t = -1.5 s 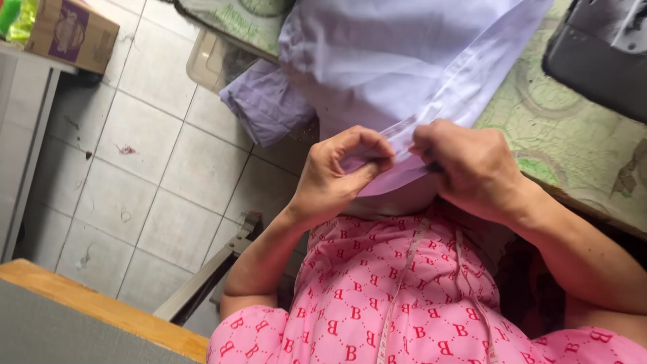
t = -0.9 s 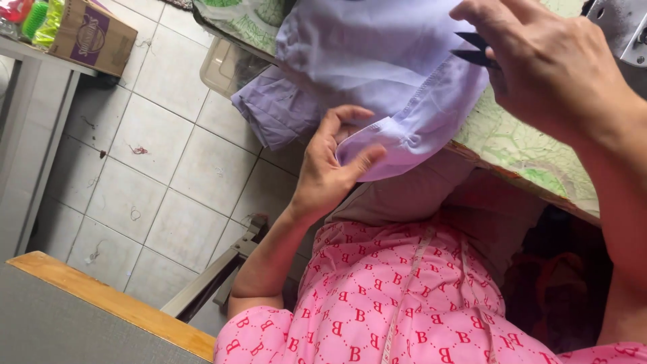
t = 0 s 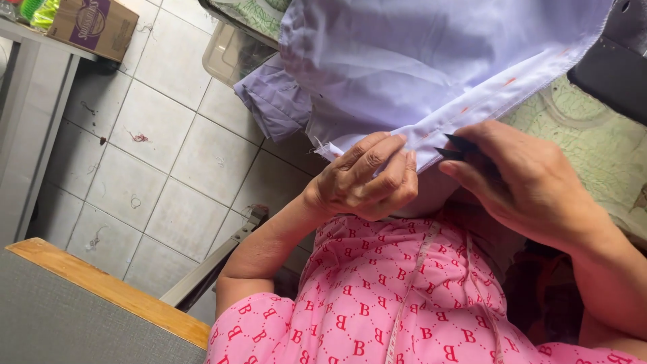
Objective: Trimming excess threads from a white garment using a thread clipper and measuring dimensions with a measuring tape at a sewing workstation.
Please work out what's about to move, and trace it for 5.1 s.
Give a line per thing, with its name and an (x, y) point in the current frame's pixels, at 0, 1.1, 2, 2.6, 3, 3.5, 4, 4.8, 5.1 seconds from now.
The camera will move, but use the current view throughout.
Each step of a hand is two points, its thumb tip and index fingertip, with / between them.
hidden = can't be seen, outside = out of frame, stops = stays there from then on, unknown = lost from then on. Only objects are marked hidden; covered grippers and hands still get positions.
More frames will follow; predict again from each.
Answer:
pale lavender-white garment: (425, 66) (424, 62) (417, 54) (407, 56) (400, 62) (404, 62) (407, 58) (424, 44) (421, 32)
black thread clipper: (463, 150) (463, 141) (527, 65) (577, 7) (441, 130) (434, 130) (443, 130) (461, 127) (492, 95)
left hand: (410, 161)/(413, 160) (415, 169)/(413, 176) (381, 137)/(398, 132) (403, 127)/(409, 110) (400, 125)/(404, 109) (401, 127)/(407, 112) (407, 127)/(412, 111) (423, 128)/(422, 114) (398, 125)/(396, 114)
right hand: (446, 170)/(458, 141) (440, 129)/(444, 126) (573, 50)/(610, 56) (521, 25)/outside (434, 139)/(440, 119) (427, 137)/(432, 123) (413, 140)/(427, 115) (455, 122)/(437, 109) (539, 20)/(528, 25)

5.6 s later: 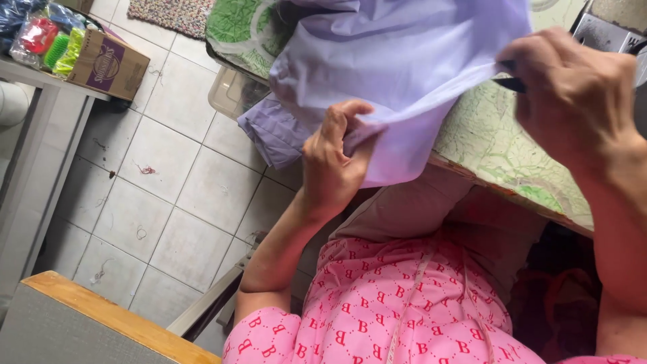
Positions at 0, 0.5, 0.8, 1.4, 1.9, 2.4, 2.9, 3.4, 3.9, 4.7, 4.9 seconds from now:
pale lavender-white garment: (399, 71) (400, 79) (394, 80) (394, 81) (394, 83) (391, 83) (398, 84) (399, 83) (391, 85) (394, 69) (393, 64)
black thread clipper: (511, 76) (527, 141) (440, 152) (448, 142) (438, 150) (475, 113) (476, 138) (472, 155) (457, 172) (512, 61) (509, 52)
left hand: (381, 131)/(369, 113) (400, 160)/(407, 156) (401, 160)/(405, 159) (406, 162)/(407, 166) (403, 179)/(405, 179) (405, 170)/(409, 175) (411, 171)/(413, 174) (415, 173)/(417, 176) (426, 185)/(418, 190) (410, 135)/(398, 116) (408, 126)/(412, 116)
right hand: (521, 57)/(507, 63) (482, 145)/(495, 101) (427, 163)/(436, 143) (434, 146)/(437, 133) (419, 158)/(419, 146) (447, 124)/(452, 128) (457, 142)/(461, 132) (447, 162)/(460, 154) (439, 167)/(436, 155) (471, 81)/(475, 71) (469, 69)/(476, 35)

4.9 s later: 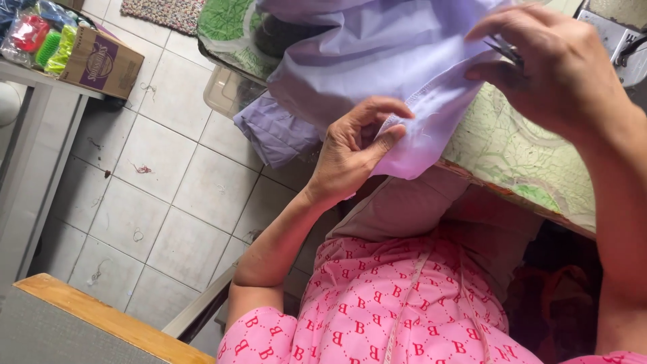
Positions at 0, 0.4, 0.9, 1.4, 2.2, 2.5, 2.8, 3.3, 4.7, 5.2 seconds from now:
pale lavender-white garment: (389, 66) (391, 69) (390, 73) (388, 73) (389, 70) (378, 62) (378, 62) (383, 64) (365, 69) (361, 71)
black thread clipper: (508, 53) (456, 139) (442, 140) (480, 126) (441, 150) (508, 103) (436, 138) (455, 149) (435, 134) (430, 132)
left hand: (405, 129)/(409, 119) (404, 129)/(411, 117) (405, 130)/(412, 118) (406, 130)/(411, 122) (403, 134)/(407, 126) (375, 117)/(376, 106) (394, 125)/(385, 113) (402, 128)/(399, 118) (396, 142)/(399, 143) (399, 150)/(401, 149)
right hand: (466, 70)/(474, 34) (438, 150)/(449, 125) (430, 145)/(433, 132) (436, 138)/(459, 115) (461, 117)/(441, 124) (456, 92)/(480, 76) (397, 144)/(424, 115) (417, 131)/(411, 133) (419, 152)/(426, 123) (414, 146)/(423, 122)

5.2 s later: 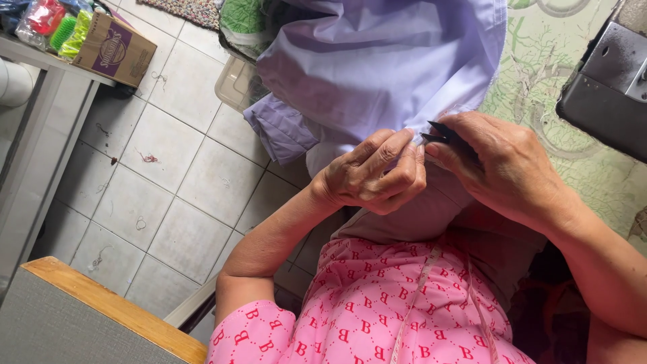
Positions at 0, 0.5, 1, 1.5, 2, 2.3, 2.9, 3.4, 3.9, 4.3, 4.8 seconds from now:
pale lavender-white garment: (384, 71) (388, 68) (384, 67) (386, 65) (381, 70) (381, 68) (384, 60) (399, 56) (394, 64) stops
black thread clipper: (448, 136) (474, 134) (504, 110) (470, 138) (478, 109) (443, 145) (511, 65) (551, 63) (470, 131) (476, 129) (485, 138)
left hand: (418, 153)/(419, 153) (415, 160)/(419, 157) (416, 156)/(421, 157) (418, 160)/(422, 160) (422, 148)/(420, 156) (424, 152)/(417, 163) (422, 124)/(422, 106) (431, 114)/(435, 89) (431, 119)/(437, 110) (430, 124)/(437, 117) (430, 128)/(437, 122)
right hand: (431, 150)/(441, 126) (433, 142)/(432, 120) (451, 108)/(475, 104) (434, 137)/(438, 133) (470, 94)/(474, 90) (445, 122)/(448, 114) (467, 75)/(478, 73) (502, 72)/(541, 31) (453, 134)/(464, 119) (454, 134)/(468, 121) (433, 148)/(474, 118)

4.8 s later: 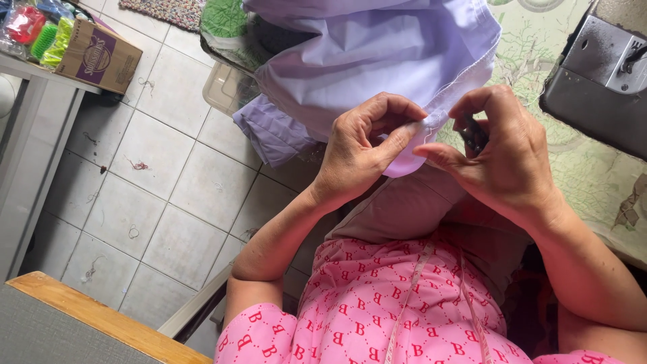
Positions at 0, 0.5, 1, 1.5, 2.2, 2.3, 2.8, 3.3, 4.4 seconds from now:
pale lavender-white garment: (379, 66) (379, 64) (377, 62) (376, 62) (374, 64) (373, 64) (371, 67) (373, 68) (398, 118)
black thread clipper: (472, 135) (488, 129) (546, 107) (476, 130) (474, 135) (494, 133) (458, 142) (492, 142) (567, 87)
left hand: (417, 127)/(424, 121) (428, 130)/(434, 120) (427, 120)/(434, 109) (431, 118)/(436, 106) (436, 122)/(441, 112) (432, 121)/(437, 110) (433, 123)/(440, 113) (439, 129)/(440, 119) (470, 221)/(467, 244)
right hand: (421, 147)/(461, 116) (471, 124)/(474, 116) (519, 92)/(529, 93) (451, 133)/(468, 119) (452, 130)/(457, 126) (465, 129)/(467, 130) (440, 142)/(448, 130) (445, 132)/(464, 124) (521, 98)/(530, 86)

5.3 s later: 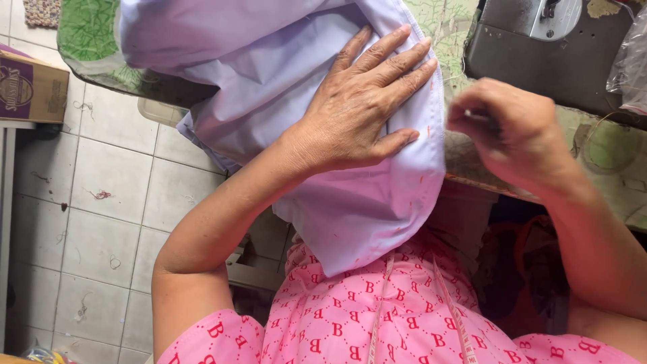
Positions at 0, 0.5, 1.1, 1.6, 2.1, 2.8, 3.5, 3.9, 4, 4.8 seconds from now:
pale lavender-white garment: (298, 101) (333, 124) (333, 107) (332, 100) (318, 138) (265, 82) (263, 94) (262, 100) stops
black thread clipper: (483, 121) (529, 129) (485, 129) (495, 147) (379, 243) (374, 246) (442, 147) (427, 141) (427, 143) (413, 38)
left hand: (418, 137)/(433, 63) (392, 46)/(409, 25) (418, 38)/(430, 26) (436, 35)/(441, 26) (363, 31)/(356, 28) (379, 126)/(349, 54) (357, 132)/(365, 104) (350, 150)/(356, 87) (351, 156)/(356, 90) (351, 169)/(339, 94)
right hand: (453, 121)/(456, 123) (474, 126)/(483, 109) (432, 136)/(440, 123) (446, 153)/(447, 143) (374, 220)/(363, 198) (361, 219)/(351, 203) (402, 142)/(411, 131) (393, 147)/(400, 126) (393, 148)/(399, 126) (371, 69)/(381, 53)

